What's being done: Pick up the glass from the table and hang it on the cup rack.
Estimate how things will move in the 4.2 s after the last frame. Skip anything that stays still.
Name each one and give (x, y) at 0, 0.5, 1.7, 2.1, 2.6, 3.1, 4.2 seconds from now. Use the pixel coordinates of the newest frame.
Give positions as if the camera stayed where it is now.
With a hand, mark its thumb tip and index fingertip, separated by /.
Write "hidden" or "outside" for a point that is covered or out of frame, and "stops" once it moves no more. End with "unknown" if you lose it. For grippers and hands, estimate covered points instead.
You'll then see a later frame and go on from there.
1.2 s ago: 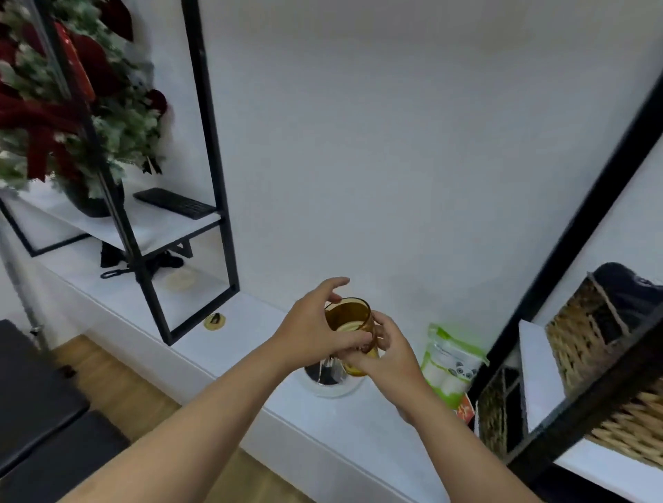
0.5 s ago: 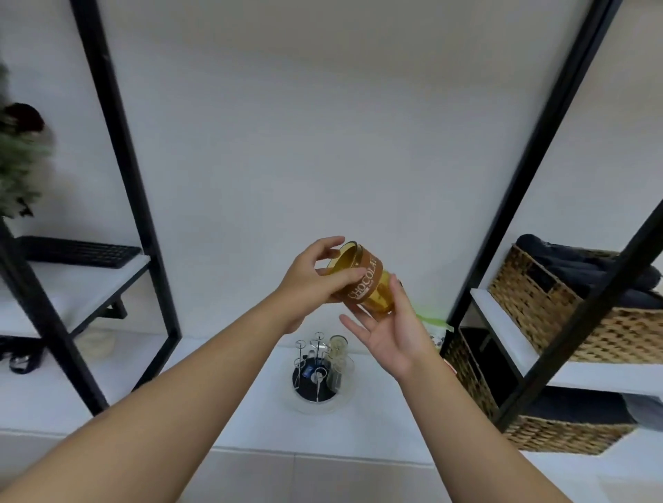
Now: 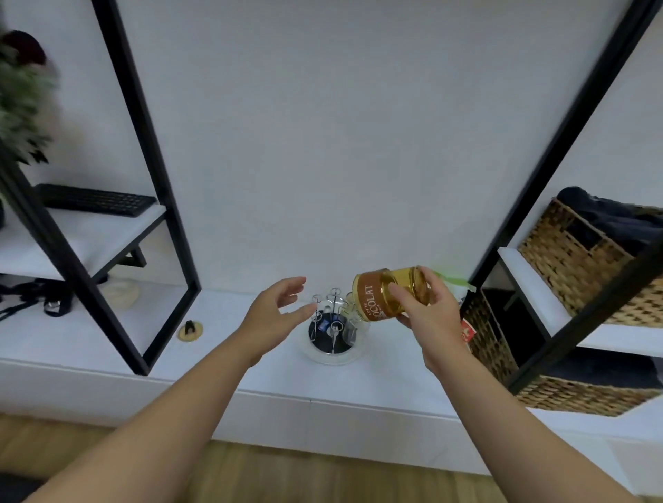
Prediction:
amber glass with brown label: (391, 292) (356, 332) (340, 328) (333, 330) (331, 335) (329, 334) (315, 318)
left hand: (317, 305)/(307, 279) (310, 339)/(313, 321) (340, 346)/(329, 316) (335, 352)/(325, 319) (335, 352)/(325, 320) (330, 355)/(325, 320) (328, 330)/(319, 307)
right hand: (392, 285)/(416, 266) (348, 334)/(367, 309) (333, 329)/(349, 309) (326, 333)/(338, 313) (324, 338)/(336, 318) (320, 340)/(336, 315) (334, 332)/(346, 312)

